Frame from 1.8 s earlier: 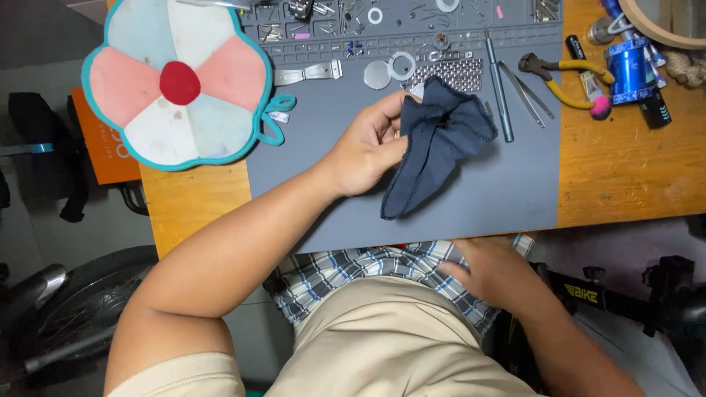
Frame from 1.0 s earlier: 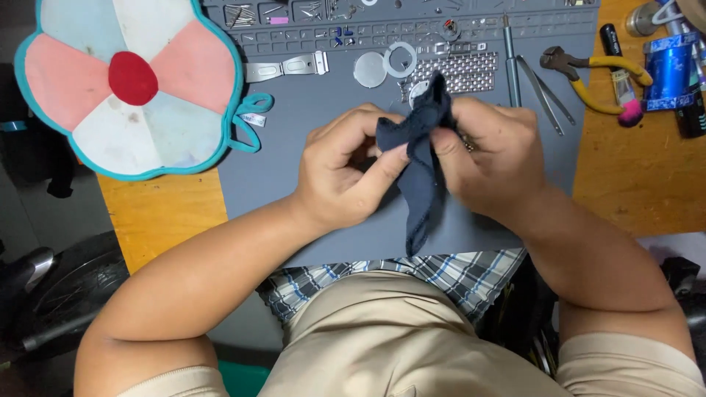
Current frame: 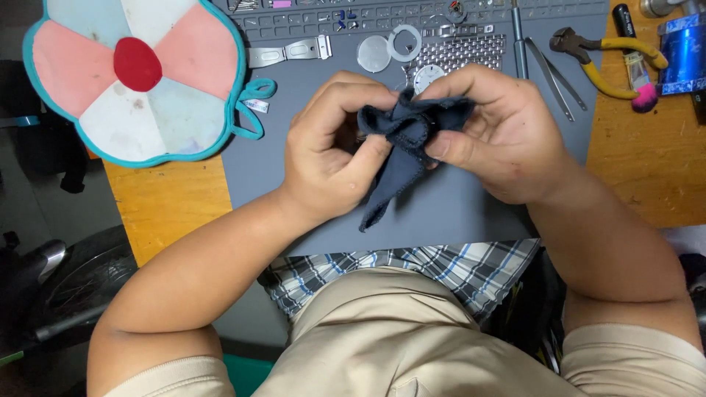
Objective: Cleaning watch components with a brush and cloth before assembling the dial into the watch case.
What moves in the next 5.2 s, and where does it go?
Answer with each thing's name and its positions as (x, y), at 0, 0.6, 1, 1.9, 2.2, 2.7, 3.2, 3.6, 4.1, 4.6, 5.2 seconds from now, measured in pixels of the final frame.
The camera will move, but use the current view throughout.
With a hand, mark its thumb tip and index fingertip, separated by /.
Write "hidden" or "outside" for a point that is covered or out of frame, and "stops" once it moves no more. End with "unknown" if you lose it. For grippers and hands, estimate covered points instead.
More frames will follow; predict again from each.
dark blue cleaning cloth: (405, 141) (410, 122) (409, 133) (430, 116) (440, 121) (452, 149) (323, 206) (324, 187) (274, 195) (224, 160) (224, 160)
silver watch case: hidden (419, 108) (418, 120) (409, 120) (413, 119) (419, 127) (480, 53) (469, 73) (451, 81) (454, 88) (443, 99)
left hand: (389, 126)/(392, 104) (398, 130)/(369, 125) (393, 135)/(363, 137) (379, 120)/(362, 111) (382, 124)/(371, 109) (404, 167)/(412, 147) (306, 133)/(344, 180) (324, 184)/(303, 187) (235, 228)/(263, 170) (390, 155)/(367, 82) (385, 165)/(369, 103)
right hand: (430, 146)/(426, 104) (432, 148)/(436, 130) (431, 159)/(437, 153) (530, 107)/(529, 62) (582, 148)/(548, 95) (453, 143)/(459, 144) (499, 41)/(488, 35) (494, 56)/(477, 40) (477, 73)/(459, 44) (478, 75)/(479, 57) (467, 78)/(458, 69)

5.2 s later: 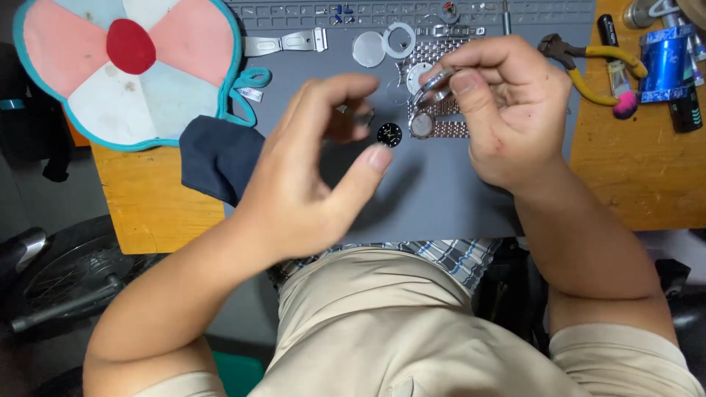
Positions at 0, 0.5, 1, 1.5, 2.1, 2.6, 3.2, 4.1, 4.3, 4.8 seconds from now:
silver watch case: (435, 88) (412, 97) (418, 100) (504, 39) (475, 50) (479, 60) (480, 60) (472, 62) stops
clear round watch crystal: hidden hidden hidden hidden hidden hidden hidden (347, 58) (347, 73) (350, 87)
left hand: (376, 148)/(363, 87) (391, 122)/(386, 102) (402, 127)/(390, 34) (361, 79)/(334, 92) (381, 80)/(370, 79) (452, 75)/(439, 37) (432, 31)/outside (319, 64)/outside (320, 75)/(348, 2) (316, 86)/(357, 4)
right hand: (458, 68)/(450, 60) (458, 72)/(441, 49) (401, 115)/(419, 61) (493, 59)/(521, 14) (474, 70)/outside (475, 87)/(480, 4) (476, 86)/(482, 7) (449, 245)/(458, 233) (452, 231)/(466, 218) (436, 242)/(451, 234)

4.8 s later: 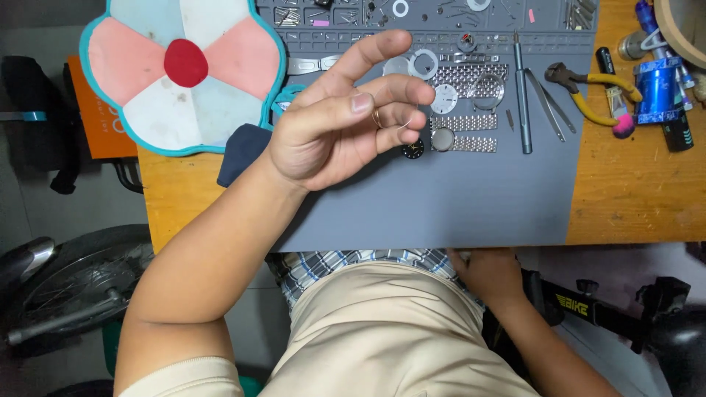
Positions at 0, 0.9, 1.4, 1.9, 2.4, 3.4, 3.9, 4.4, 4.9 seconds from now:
dark blue cleaning cloth: (242, 151) (242, 151) (242, 151) (242, 151) (242, 151) (242, 151) (242, 151) (242, 151) (326, 192)
clear round watch crystal: (395, 105) (406, 122) (431, 167) (423, 168) (423, 152) (422, 129) (420, 126) (316, 69) (307, 86)
left hand: (370, 103)/(403, 38) (386, 93)/(432, 98) (415, 132)/(463, 146) (410, 142)/(457, 150) (407, 130)/(449, 126) (408, 109)/(439, 110) (407, 106)/(437, 108) (282, 72)/(328, 39) (267, 87)/(312, 34)
right hand: (447, 254)/(461, 247) (450, 254)/(466, 255) (421, 251)/(430, 246) (389, 242)/(398, 225) (380, 240)/(383, 212) (370, 259)/(382, 227) (370, 254)/(378, 231) (339, 273)/(324, 257) (343, 174)/(339, 165)

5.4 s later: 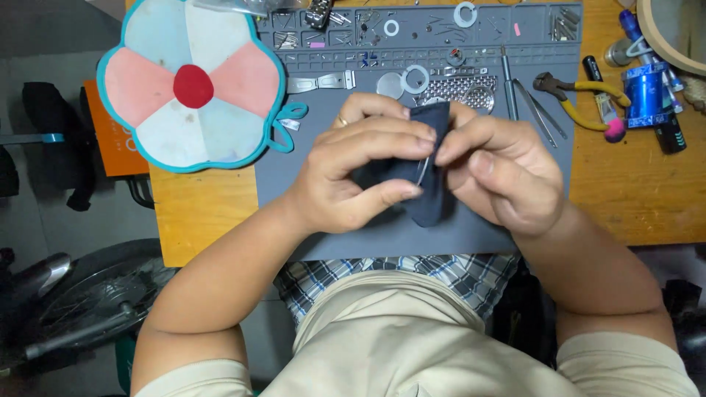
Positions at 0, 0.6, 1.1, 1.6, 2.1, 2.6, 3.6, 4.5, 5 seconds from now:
dark blue cleaning cloth: (419, 165) (472, 165) (462, 183) (465, 187) (449, 187) (468, 203) (446, 178) (452, 153) (460, 167)
clear round watch crystal: (424, 169) hidden hidden hidden hidden hidden hidden (460, 134) (460, 140)
left hand: (419, 189)/(425, 146) (405, 155)/(420, 115) (418, 149)/(429, 132) (413, 373)/(453, 368) (430, 326)/(461, 338) (493, 395)/(483, 386) (420, 155)/(425, 134) (413, 154)/(415, 133) (410, 151)/(413, 136)
right hand: (480, 157)/(456, 154) (499, 127)/(492, 117) (458, 128)/(456, 162) (476, 150)/(458, 148) (464, 138)/(443, 140) (479, 150)/(456, 159) (465, 120)/(448, 151) (469, 123)/(458, 150) (475, 118)/(458, 159)

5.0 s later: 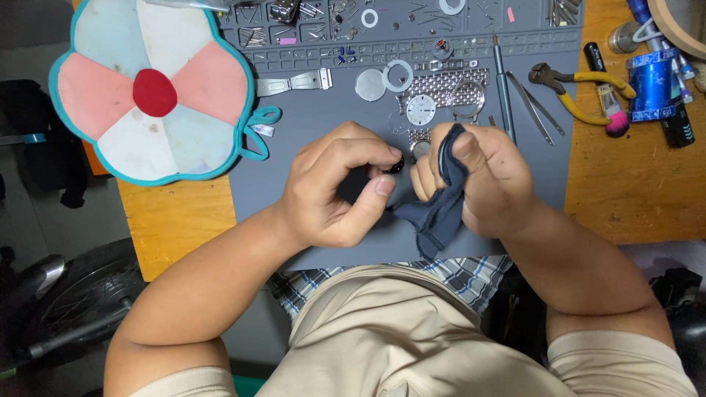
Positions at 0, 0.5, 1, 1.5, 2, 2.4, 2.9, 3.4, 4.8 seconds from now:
dark blue cleaning cloth: (439, 204) (428, 204) (411, 196) (418, 191) (423, 198) (438, 182) (410, 169) (383, 156) (406, 132)
clear round watch crystal: (443, 160) (432, 164) (428, 164) (428, 155) (434, 162) (446, 150) (490, 135) (403, 182) hidden
left hand: (386, 175)/(390, 158) (379, 171)/(384, 149) (375, 171)/(385, 149) (359, 167)/(370, 137) (369, 165)/(379, 134) (410, 178)/(402, 181) (364, 118)/(380, 138) (302, 97)/(367, 91) (393, 157)/(391, 161)
right hand: (459, 139)/(443, 178) (438, 156)/(435, 184) (420, 169)/(404, 169) (428, 164)/(407, 159) (439, 161)/(403, 165) (464, 145)/(459, 132) (490, 141)/(498, 126) (416, 181)/(403, 167) (424, 158)/(441, 139)

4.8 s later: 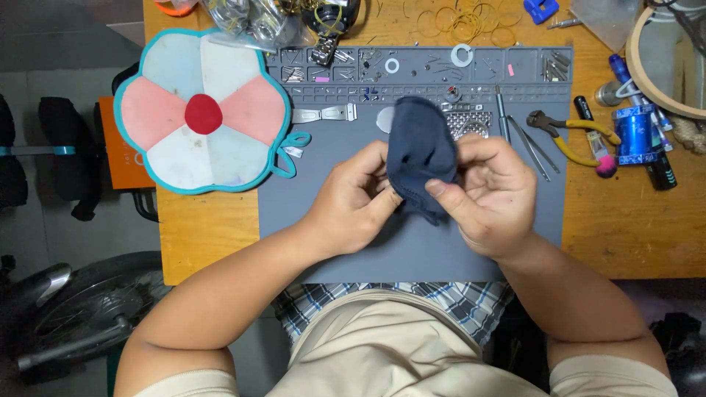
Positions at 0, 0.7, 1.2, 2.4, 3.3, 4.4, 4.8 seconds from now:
dark blue cleaning cloth: (421, 157) (414, 163) (411, 159) (412, 156) (407, 175) (423, 177) (419, 172)
left hand: (409, 177)/(408, 180) (408, 190)/(408, 188) (410, 185)/(411, 186) (405, 185)/(409, 177) (395, 186)/(417, 159) (373, 154)/(421, 153) (371, 155)/(421, 148)
right hand: (436, 180)/(451, 164) (425, 175)/(431, 183) (427, 172)/(433, 185) (430, 166)/(433, 173) (412, 188)/(406, 187) (498, 161)/(495, 158) (622, 126)/(625, 124)

